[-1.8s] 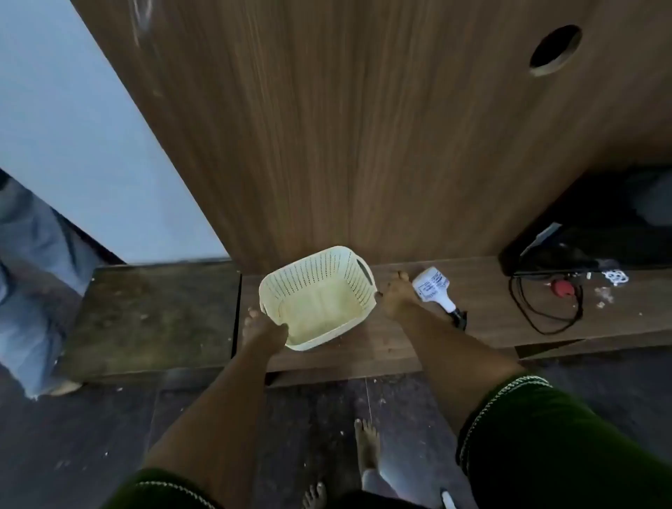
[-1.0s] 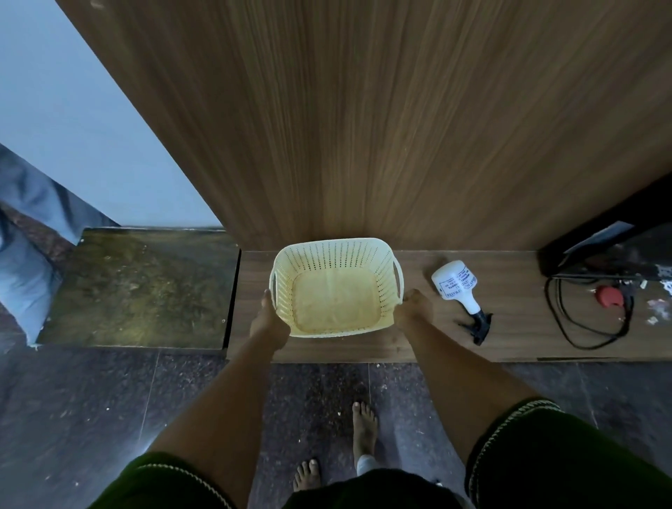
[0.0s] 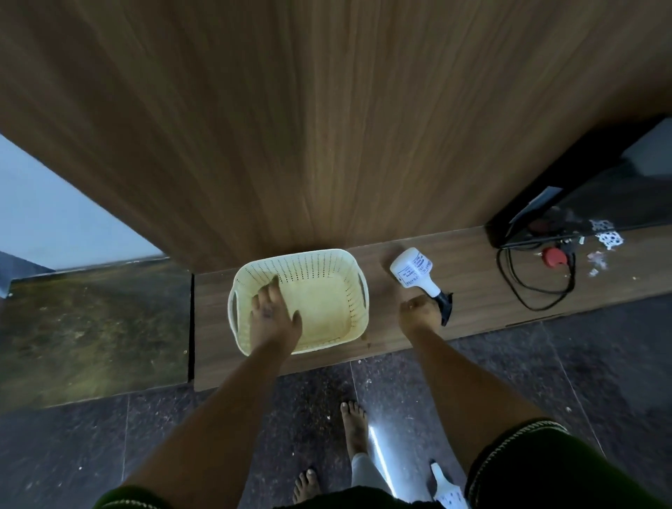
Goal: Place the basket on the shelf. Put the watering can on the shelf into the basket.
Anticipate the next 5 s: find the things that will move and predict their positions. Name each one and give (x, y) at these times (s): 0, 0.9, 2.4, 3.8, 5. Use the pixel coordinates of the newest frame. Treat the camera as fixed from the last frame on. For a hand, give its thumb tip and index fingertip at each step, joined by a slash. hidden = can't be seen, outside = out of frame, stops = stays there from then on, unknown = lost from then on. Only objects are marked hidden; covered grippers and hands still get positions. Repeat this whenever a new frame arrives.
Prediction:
white spray bottle with label: (417, 274) (419, 276) (272, 302) (269, 296) (270, 306)
left hand: (297, 313)/(272, 279) (407, 287)/(398, 256) (243, 325)/(242, 312) (242, 303)/(234, 288) outside
right hand: (406, 303)/(408, 309) (442, 314)/(445, 310) (284, 296)/(265, 293) (282, 279)/(268, 266) (179, 493)/(175, 454)

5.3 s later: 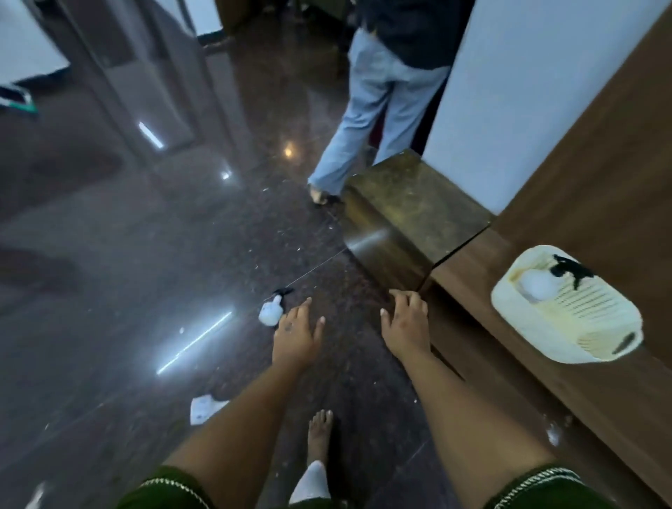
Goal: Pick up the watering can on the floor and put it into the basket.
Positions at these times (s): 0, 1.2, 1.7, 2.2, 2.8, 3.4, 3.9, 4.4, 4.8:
white spray bottle with blue dots: (272, 311) (272, 311) (278, 316) (275, 313) (277, 276) (414, 255) (566, 297) (622, 295) (626, 291)
left hand: (322, 317)/(308, 298) (252, 311)/(243, 321) unknown
right hand: (385, 308)/(394, 291) (276, 295)/(279, 286) (285, 293)/(284, 283) (282, 300)/(285, 289) (305, 262)/(309, 262) (471, 256)/(476, 259) (648, 296)/(643, 302) (671, 290)/(665, 284) (656, 298)/(641, 289)

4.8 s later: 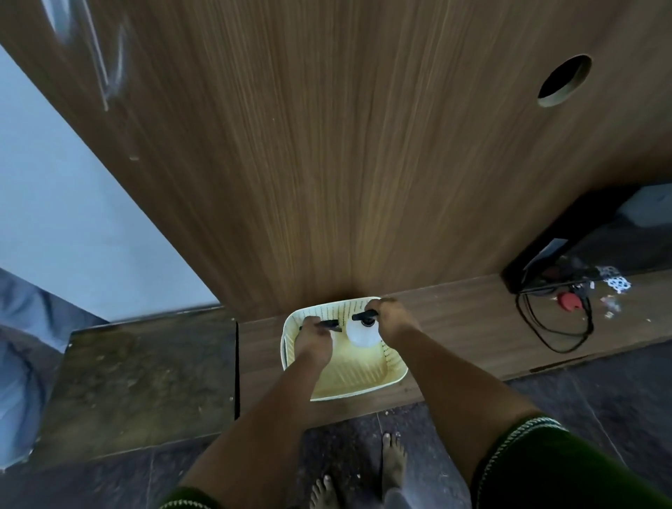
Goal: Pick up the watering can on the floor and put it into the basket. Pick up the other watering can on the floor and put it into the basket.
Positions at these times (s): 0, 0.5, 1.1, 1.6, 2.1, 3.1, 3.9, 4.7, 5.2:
left hand: (320, 328)/(321, 320) (311, 328)/(304, 316) (310, 330)/(300, 317) (297, 311)/(282, 308) (221, 430)/(189, 435) unknown
right hand: (381, 321)/(368, 316) (367, 319)/(357, 312) (369, 316)/(362, 303) (364, 307)/(362, 283) (286, 367)/(273, 337) outside outside outside outside

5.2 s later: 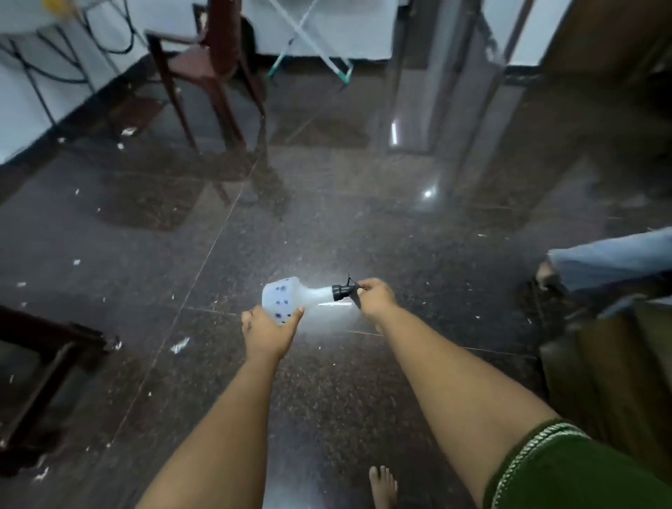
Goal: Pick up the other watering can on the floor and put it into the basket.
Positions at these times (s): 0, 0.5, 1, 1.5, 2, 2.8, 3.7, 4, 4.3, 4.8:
white spray bottle with blue dots: (293, 298) (568, 393) outside outside outside outside outside outside outside outside
left hand: (302, 308)/(269, 316) (572, 382)/(515, 392) outside outside outside outside outside outside outside outside
right hand: (356, 293)/(354, 290) outside outside unknown

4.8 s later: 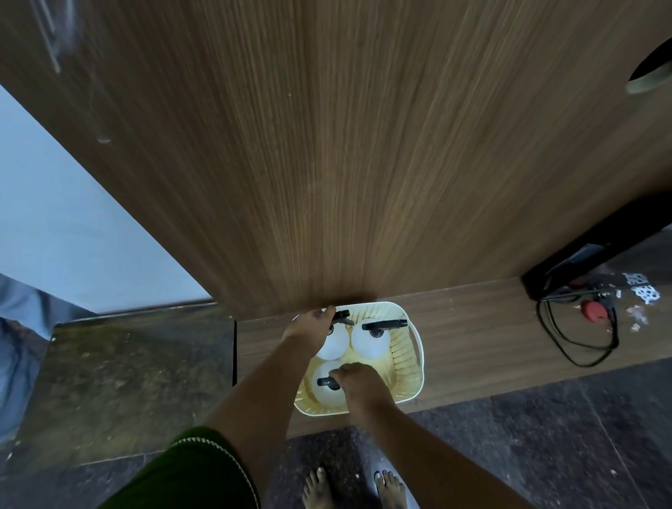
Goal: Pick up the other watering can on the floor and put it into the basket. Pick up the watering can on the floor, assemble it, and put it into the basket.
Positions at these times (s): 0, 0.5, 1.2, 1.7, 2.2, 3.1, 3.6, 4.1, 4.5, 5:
left hand: (326, 325)/(328, 312) (321, 331)/(321, 302) (341, 342)/(335, 306) (410, 419)/(405, 377) outside outside outside outside outside outside
right hand: (343, 384)/(338, 374) (337, 375)/(338, 349) (374, 347)/(391, 335) (496, 439)/(511, 433) outside outside outside outside outside outside

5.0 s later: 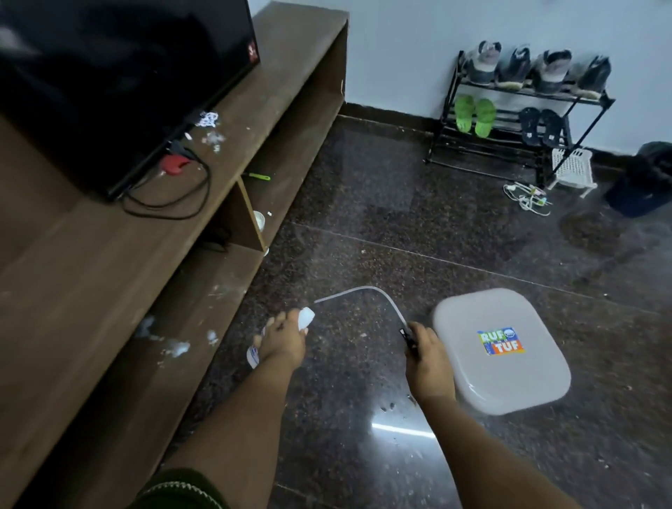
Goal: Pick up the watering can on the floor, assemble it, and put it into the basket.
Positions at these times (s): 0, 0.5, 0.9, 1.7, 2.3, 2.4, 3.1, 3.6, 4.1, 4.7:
white dotted spray bottle body: (275, 340) (260, 346) (256, 350) (259, 353) (252, 352) (251, 354) (254, 358) (260, 353) (263, 334) (296, 365)
black spray head with tube: (410, 340) (397, 351) (401, 358) (403, 362) (396, 360) (392, 359) (376, 345) (329, 334) (343, 337) (306, 290)
left hand: (302, 326)/(297, 311) (289, 329)/(285, 313) (281, 336)/(281, 314) (282, 340)/(285, 316) (280, 340)/(278, 319) (278, 343)/(278, 320) (284, 351)/(294, 325) (295, 351)/(299, 327) (306, 335)/(313, 316) (310, 321)/(310, 307)
right hand: (411, 350)/(405, 327) (399, 361)/(392, 333) (399, 365)/(394, 340) (400, 370)/(398, 342) (394, 367)/(391, 342) (391, 368)/(386, 343) (352, 350)/(374, 339) (318, 348)/(323, 329) (310, 318)/(326, 329) (309, 303)/(295, 288)

